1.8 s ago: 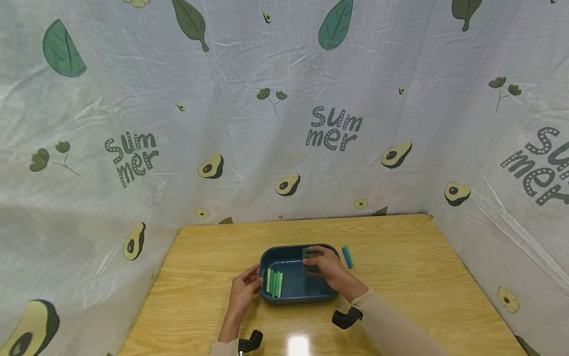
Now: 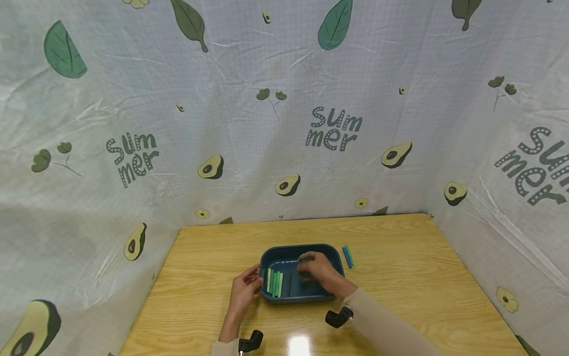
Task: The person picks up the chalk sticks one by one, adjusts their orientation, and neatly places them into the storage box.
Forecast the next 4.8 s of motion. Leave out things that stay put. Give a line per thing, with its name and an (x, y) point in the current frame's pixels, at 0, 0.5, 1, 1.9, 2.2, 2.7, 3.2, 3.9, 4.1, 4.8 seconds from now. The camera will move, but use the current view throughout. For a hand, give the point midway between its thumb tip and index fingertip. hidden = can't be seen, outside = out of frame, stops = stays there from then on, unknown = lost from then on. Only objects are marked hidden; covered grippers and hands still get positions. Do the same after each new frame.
right hand: (294, 264) (306, 252) (321, 245) (350, 235) (353, 237) (353, 243) (352, 250) (348, 252) stops

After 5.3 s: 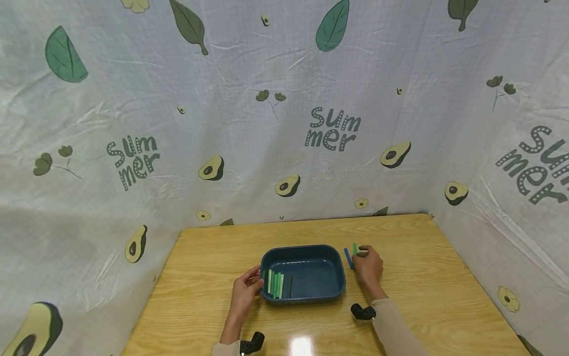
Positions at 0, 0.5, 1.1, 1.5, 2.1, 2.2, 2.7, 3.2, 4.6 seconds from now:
bright green chalk stick: (356, 252) (358, 249) (357, 251) (357, 247) (355, 244) (354, 243) (343, 244) (325, 250) (300, 273)
right hand: (354, 251) (355, 246) (354, 245) (356, 240) (354, 236) (353, 236) (342, 237) (325, 241) (297, 266)

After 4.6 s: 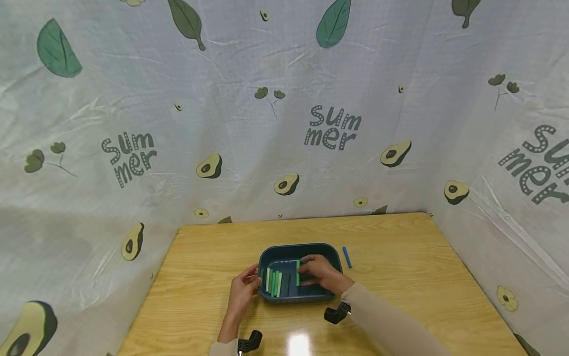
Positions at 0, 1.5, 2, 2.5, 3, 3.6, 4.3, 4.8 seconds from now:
bright green chalk stick: (298, 273) (291, 283) stops
right hand: (295, 266) (307, 257) (321, 253) (339, 244) (347, 242) (349, 248) (347, 251) (347, 253)

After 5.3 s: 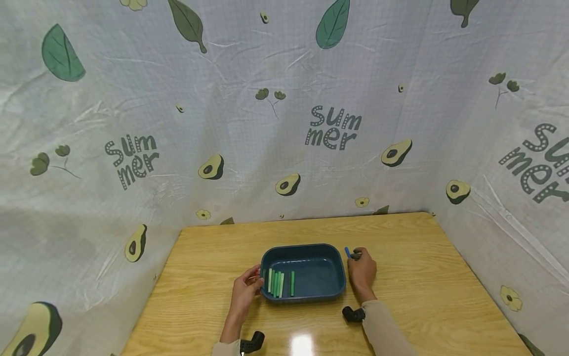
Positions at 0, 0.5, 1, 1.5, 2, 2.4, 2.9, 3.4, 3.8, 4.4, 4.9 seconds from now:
blue chalk stick: (349, 256) (353, 253) (353, 250) (353, 253) (354, 250) (358, 248) (351, 248) (342, 248) (329, 254) (316, 262) (309, 269)
right hand: (349, 254) (352, 252) (352, 250) (351, 250) (352, 245) (355, 241) (349, 242) (338, 243) (326, 247) (313, 255) (305, 262)

